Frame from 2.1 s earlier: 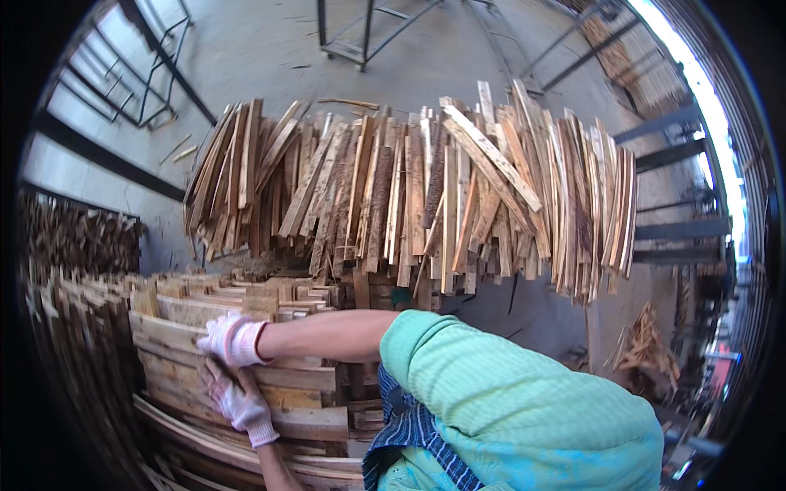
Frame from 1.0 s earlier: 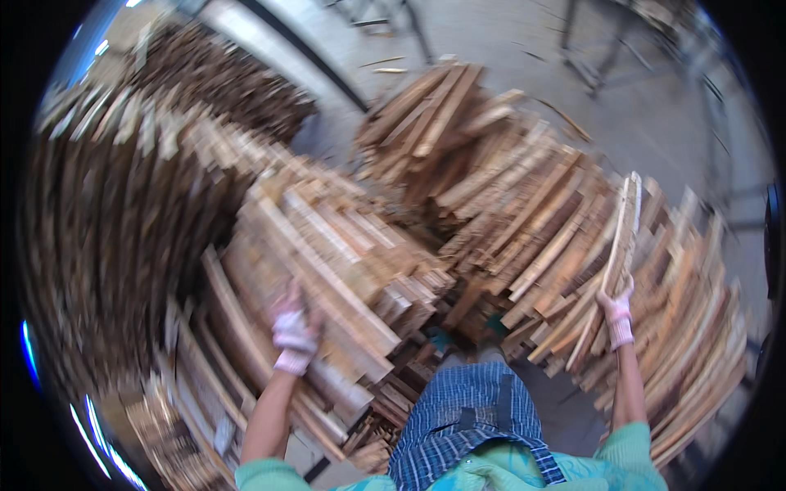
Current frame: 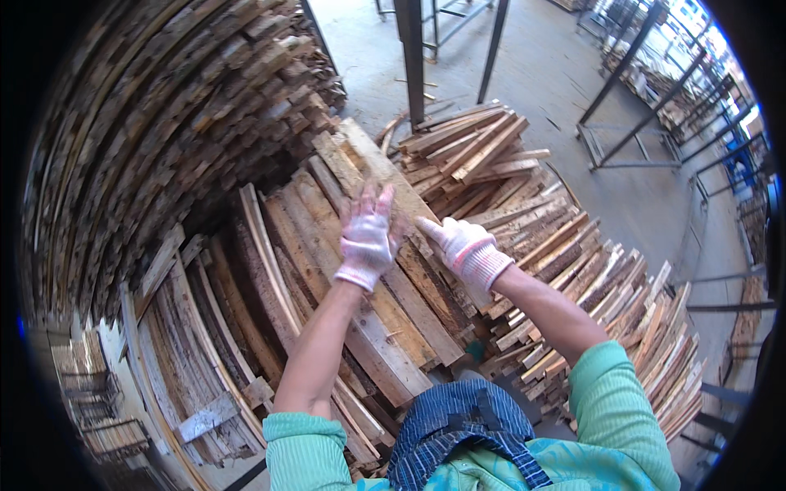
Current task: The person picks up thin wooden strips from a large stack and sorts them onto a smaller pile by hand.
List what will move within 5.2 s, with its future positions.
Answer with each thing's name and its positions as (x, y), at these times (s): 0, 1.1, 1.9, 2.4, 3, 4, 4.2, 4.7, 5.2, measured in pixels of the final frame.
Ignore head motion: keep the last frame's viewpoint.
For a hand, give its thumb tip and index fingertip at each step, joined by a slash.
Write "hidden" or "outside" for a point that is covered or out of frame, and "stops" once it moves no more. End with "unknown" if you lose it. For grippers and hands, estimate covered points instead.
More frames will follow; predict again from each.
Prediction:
pale speckled wooden strip: (405, 203) hidden hidden (388, 199) stops
brown wooden strip with a dark end: hidden (586, 347) (571, 261) (376, 219) (394, 224) (340, 250) (345, 229) (338, 229) (302, 251)
flat tan wooden strip: (270, 264) (270, 264) (270, 264) (270, 264) (270, 264) (270, 264) (316, 320) (317, 329) (158, 392)
left hand: (403, 214)/(387, 185) (373, 193)/(367, 185) (385, 197)/(382, 171) (344, 174)/(323, 166) (339, 179)/(308, 172) (177, 355)/(154, 339) (309, 325)/(287, 304) (299, 338)/(262, 313) (166, 414)/(143, 399)
right hand: (443, 242)/(423, 221) (542, 358)/(565, 375) (543, 345)/(564, 322) (436, 298)/(439, 261) (399, 190)/(397, 173) (318, 282)/(295, 230) (353, 267)/(335, 224) (337, 263)/(320, 228) (327, 264)/(291, 255)

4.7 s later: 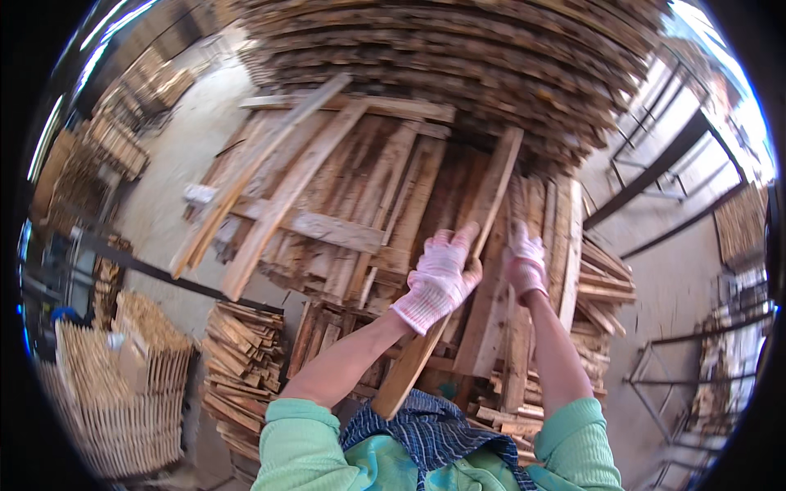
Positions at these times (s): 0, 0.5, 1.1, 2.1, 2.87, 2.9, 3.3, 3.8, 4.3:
pale speckled wooden strip: (572, 249) (572, 249) (572, 249) (572, 249) (572, 249) (572, 249) (565, 271) (563, 281) (567, 272)
brown wooden strip with a dark end: (517, 233) (485, 219) (507, 212) (502, 201) (481, 177) (483, 177) (502, 175) stops
flat tan wooden strip: (454, 270) (251, 161) (251, 165) (251, 151) (388, 381) (399, 382) (456, 349) (458, 348) (455, 364)
left hand: (467, 263)/(464, 223) (243, 181)/(241, 148) (243, 181)/(245, 144) (244, 166)/(227, 143) (363, 379)/(372, 376) (373, 381)/(384, 379) (433, 343)/(441, 338) (448, 336)/(454, 331) (471, 370)/(485, 362)
right hand: (509, 250)/(521, 222) (509, 245)/(491, 214) (508, 216)/(486, 193) (468, 192)/(451, 174) (548, 211)/(555, 180) (548, 215)/(557, 185) (549, 245)/(570, 228) (552, 260)/(570, 244) (503, 389)/(480, 367)

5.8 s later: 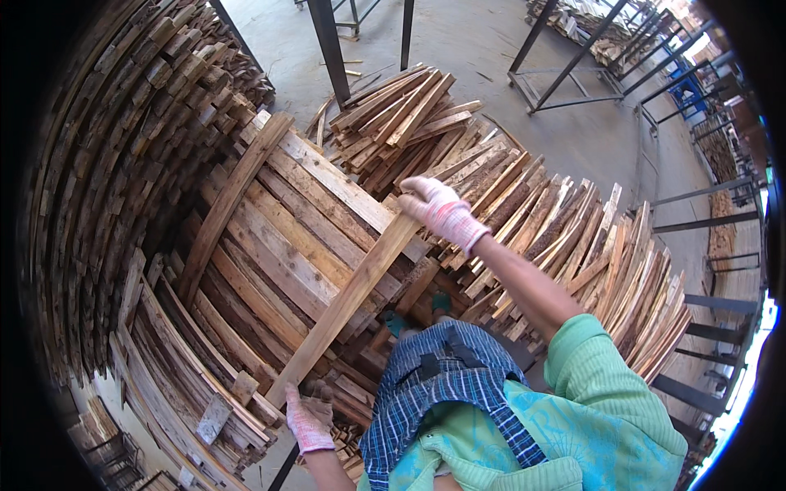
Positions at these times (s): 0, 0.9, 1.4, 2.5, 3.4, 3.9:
flat tan wooden strip: (348, 301) (328, 291) stops
large bundle of wooden strips: hidden (635, 317) (626, 323) (618, 318) (507, 187) (274, 289)
left hand: (282, 383)/(300, 378) (412, 309)/(418, 307) (599, 342)/(586, 332) (602, 317)/(581, 312) (559, 291)/(514, 262) (269, 295)/(244, 289)
right hand: (398, 197)/(401, 189) (561, 295)/(567, 282) (583, 399)/(587, 396) (594, 362)/(593, 350) (577, 235)/(541, 214) (291, 252)/(309, 234)

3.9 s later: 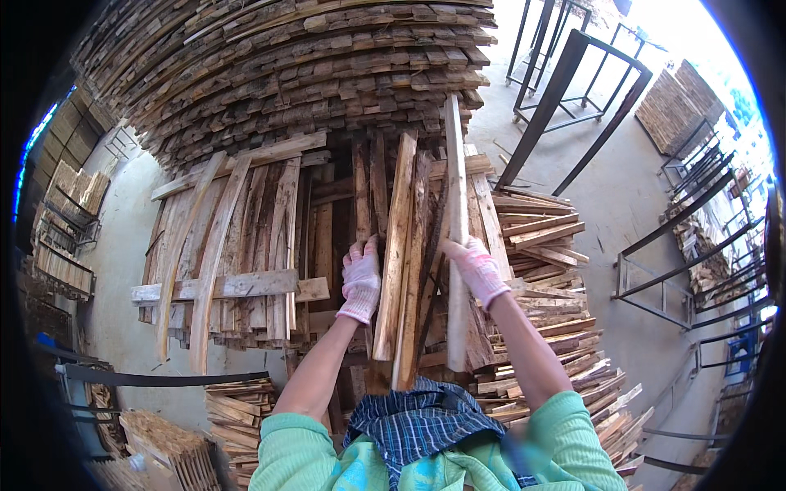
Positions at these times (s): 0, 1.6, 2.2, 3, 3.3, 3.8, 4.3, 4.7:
large bundle of wooden strips: (411, 252) (440, 262) (434, 255) hidden hidden hidden hidden hidden
dark bark-covered strip: hidden (427, 258) (427, 258) (427, 258) (427, 258) (427, 258) (381, 257) (254, 253)
smooth brown wooden strip: hidden (379, 249) (369, 240) (381, 251) (348, 242) (339, 245) stops
rough bark-edged strip: hidden hidden (454, 260) (454, 260) (454, 260) (452, 274) (481, 234) (405, 250)
left hand: (388, 254)/(373, 234) (406, 256)/(364, 227) (382, 267)/(358, 223) (336, 223)/(328, 210) (362, 232)/(355, 218) (415, 286)/(403, 268) (382, 289)/(369, 262) (271, 293)/(250, 264)
right hand: (450, 242)/(462, 244) (479, 223)/(496, 184) (473, 232)/(493, 198) (366, 236)/(383, 208) (331, 231)/(346, 207) (428, 248)/(449, 217) (461, 210)/(467, 166) (402, 232)/(401, 200)

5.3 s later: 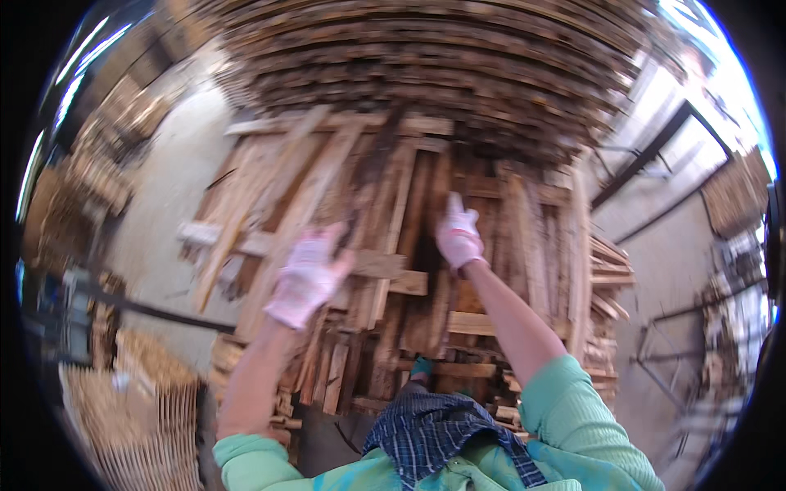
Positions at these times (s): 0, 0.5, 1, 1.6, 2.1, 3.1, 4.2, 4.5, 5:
long light wooden strip: (301, 215) (284, 200) (515, 267) (451, 252) (466, 248) stops
dark bark-covered strip: (350, 221) (327, 240) (327, 240) (327, 240) (327, 240) (327, 240) hidden hidden hidden
wide pale wooden strip: (528, 252) (522, 287) (571, 282) (568, 284) (606, 289) (571, 280) (338, 226) stops
left hand: (338, 253)/(326, 219) (298, 204)/(285, 167) (531, 256)/(502, 224) (462, 259)/(456, 219) (567, 292)/(556, 253) (368, 447)/(346, 427) (417, 306)/(453, 276) (571, 352)/(600, 355) outside/(544, 490)
right hand: (434, 226)/(438, 201) (508, 270)/(529, 235) (566, 259)/(582, 224) (577, 267)/(592, 235) (611, 254)/(622, 230) (563, 269)/(573, 241) (467, 298)/(480, 266) (563, 392)/(568, 385) outside

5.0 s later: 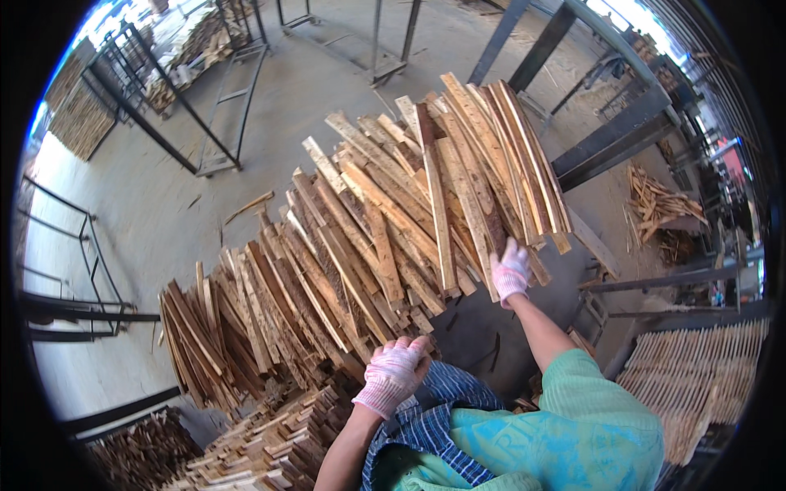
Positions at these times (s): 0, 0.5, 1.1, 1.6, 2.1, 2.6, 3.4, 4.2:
small bundle of wooden strips: (467, 209) (465, 186) (455, 185) (441, 199) (306, 300) hidden hidden hidden
left hand: (425, 363)/(421, 343) (470, 246)/(432, 243) (423, 284)/(403, 277) (396, 343)/(371, 317) (347, 366)/(322, 350) (292, 469)/(264, 474) outside outside
right hand: (491, 258)/(510, 241) (477, 268)/(496, 260) (455, 294)/(443, 275) (405, 301)/(392, 287) (317, 328)/(327, 297) (227, 487)/(180, 441) outside outside/(222, 487)

